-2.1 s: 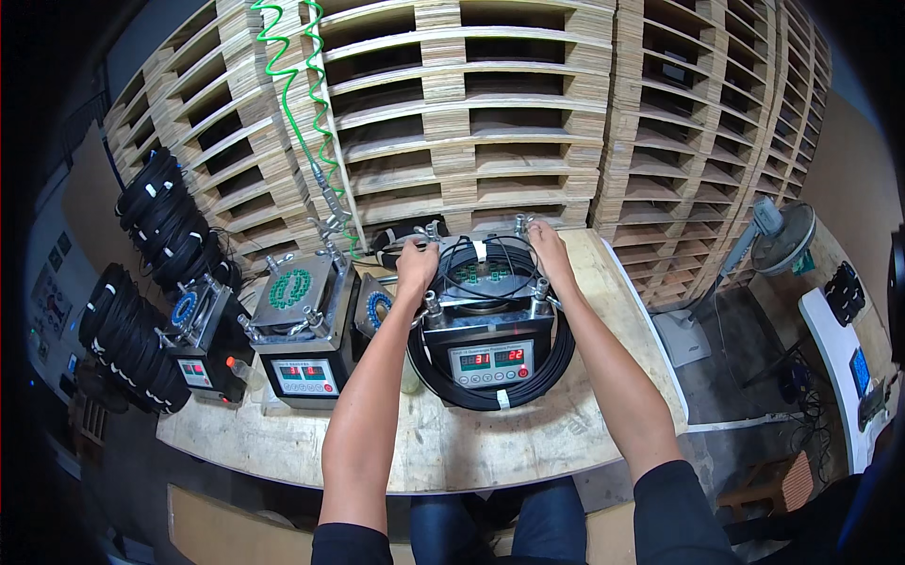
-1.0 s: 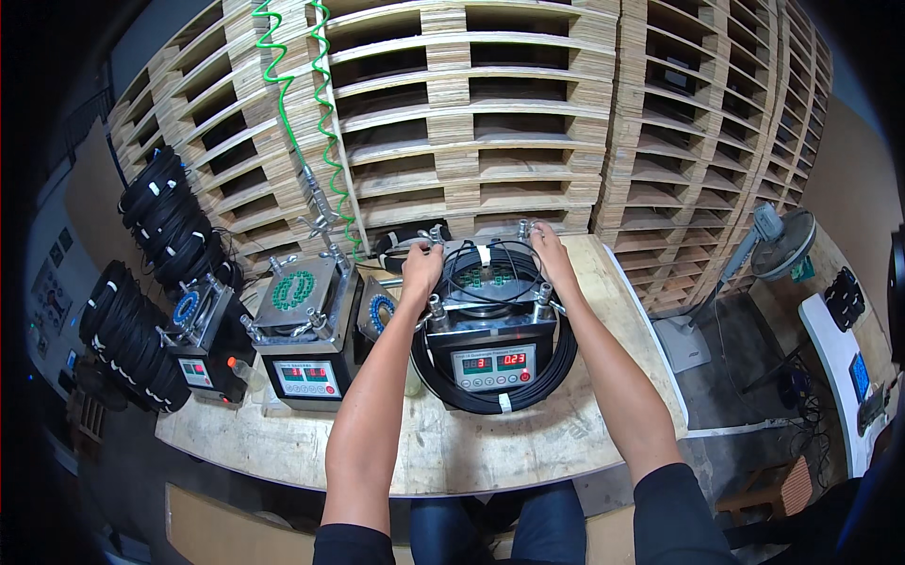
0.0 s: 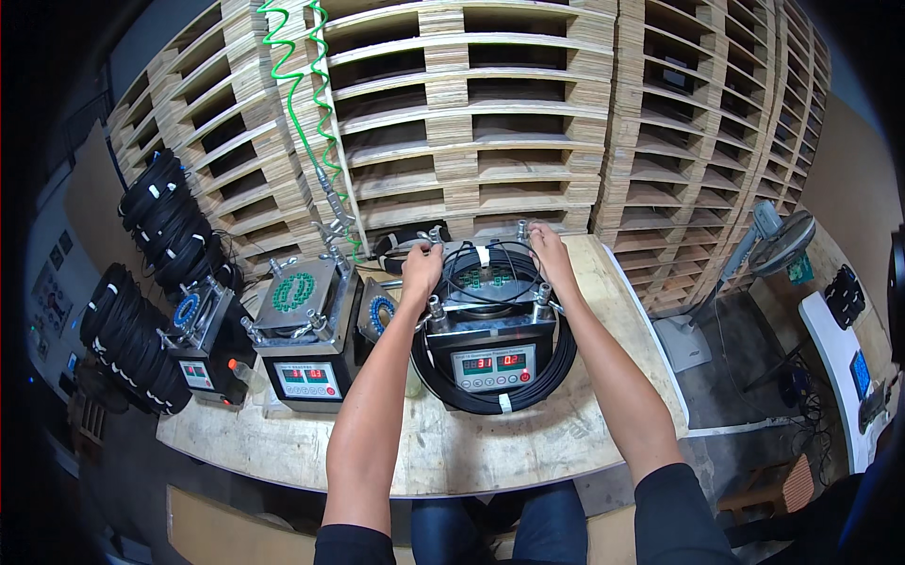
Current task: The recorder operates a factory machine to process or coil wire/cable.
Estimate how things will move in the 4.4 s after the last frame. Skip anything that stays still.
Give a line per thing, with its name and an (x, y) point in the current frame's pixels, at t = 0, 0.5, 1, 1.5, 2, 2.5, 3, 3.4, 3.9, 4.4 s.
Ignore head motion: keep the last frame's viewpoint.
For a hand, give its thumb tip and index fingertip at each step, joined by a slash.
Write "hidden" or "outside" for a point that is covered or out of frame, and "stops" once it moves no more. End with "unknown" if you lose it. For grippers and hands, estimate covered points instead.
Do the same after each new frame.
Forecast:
left hand: (438, 245)/(425, 246) (436, 245)/(424, 246) (435, 246)/(426, 248) (434, 245)/(424, 246) (424, 228)/(425, 248) stops

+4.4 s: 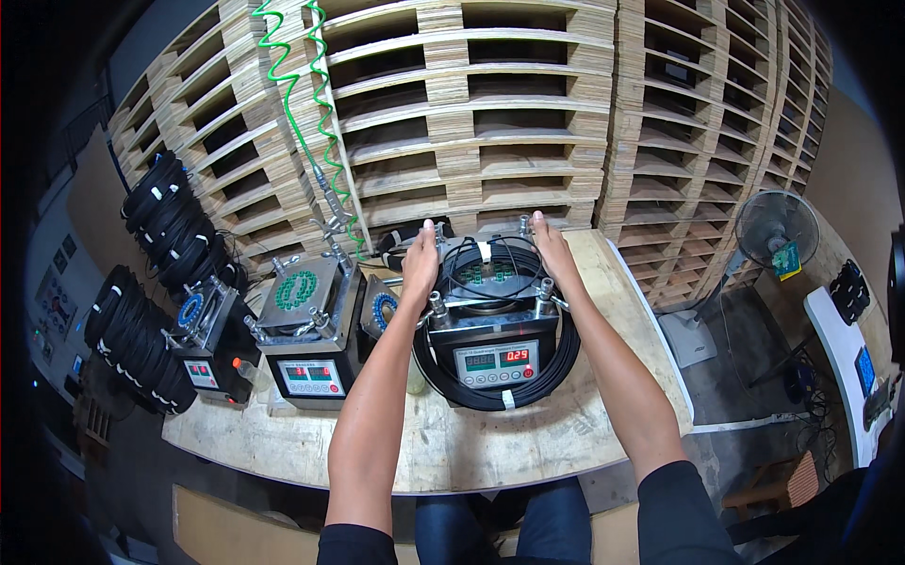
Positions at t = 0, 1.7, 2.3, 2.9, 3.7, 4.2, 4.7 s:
left hand: (428, 223)/(425, 236) (427, 225)/(425, 235) (433, 226)/(426, 238) (431, 229)/(427, 243) (429, 241)/(423, 242) stops
right hand: (535, 214)/(530, 230) (529, 222)/(532, 219) (531, 225)/(531, 214) (529, 214)/(536, 230) (531, 212)/(524, 219) (515, 216)/(526, 204) (512, 219)/(505, 208)

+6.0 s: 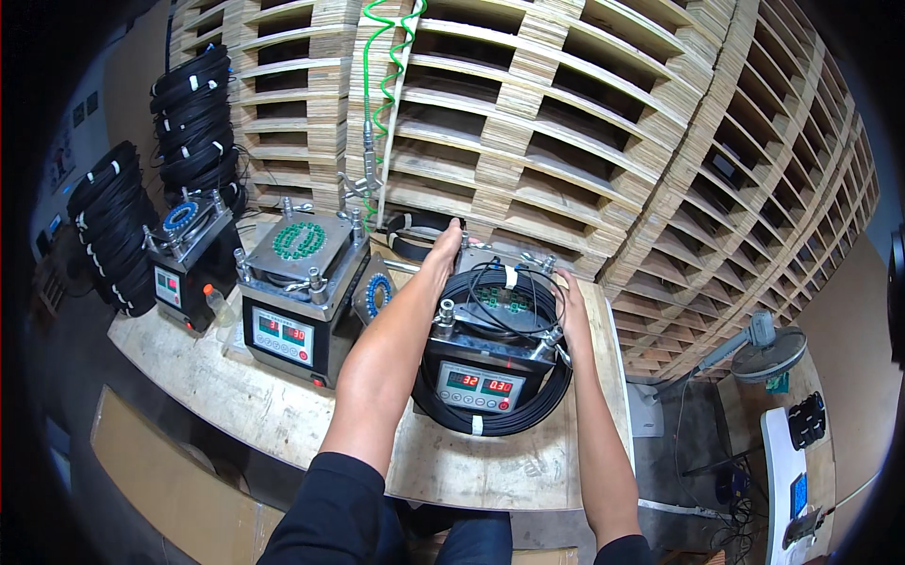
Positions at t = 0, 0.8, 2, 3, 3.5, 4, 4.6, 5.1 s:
left hand: (454, 220)/(476, 243) (420, 315)/(404, 314) (450, 327)/(428, 280) (452, 330)/(428, 287) (446, 330)/(421, 290) (453, 329)/(430, 287) (490, 256)/(483, 249) (479, 263)/(484, 257)
right hand: (554, 289)/(553, 271) (564, 292)/(562, 279) (543, 359)/(555, 351) (508, 273)/(508, 269) (500, 270)/(495, 262) (521, 267)/(513, 260) (521, 262)/(531, 261) (524, 258)/(531, 258)

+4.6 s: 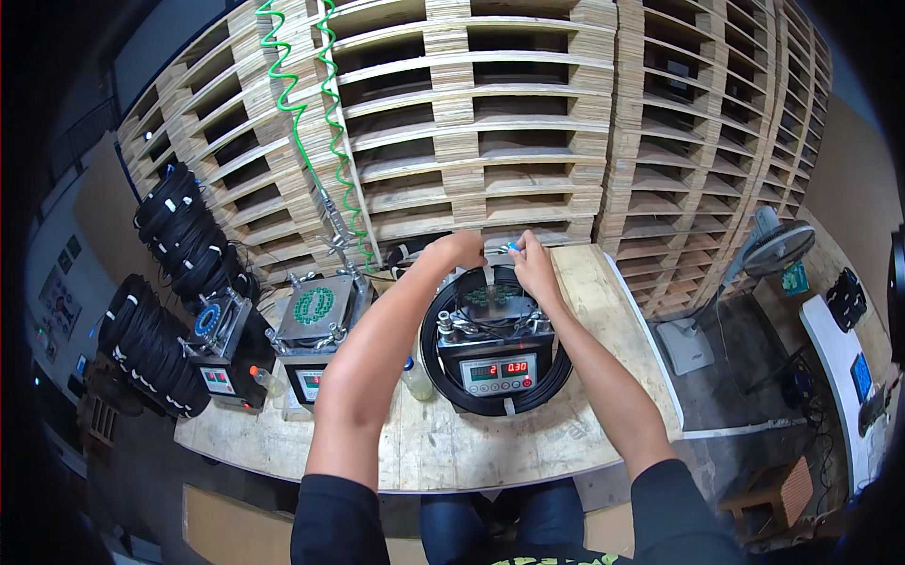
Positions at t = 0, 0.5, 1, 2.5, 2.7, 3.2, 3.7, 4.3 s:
black cable coil with blue connectors: (495, 339) (500, 339) (502, 340) (503, 344) (503, 342) (512, 432) (505, 478) (503, 473)
left hand: (483, 257)/(476, 252) (478, 265)/(482, 258) (474, 250)/(466, 259) (440, 361)/(420, 335) (440, 356)/(422, 328) (436, 442)/(418, 406) (449, 485)/(434, 460) (429, 445)/(419, 426)
right hand: (512, 252)/(521, 248) (512, 248)/(519, 245) (517, 247)/(525, 244) (565, 343)/(575, 317) (566, 340)/(577, 311) (585, 431)/(600, 389) (561, 471)/(571, 442) (581, 414)/(581, 390)

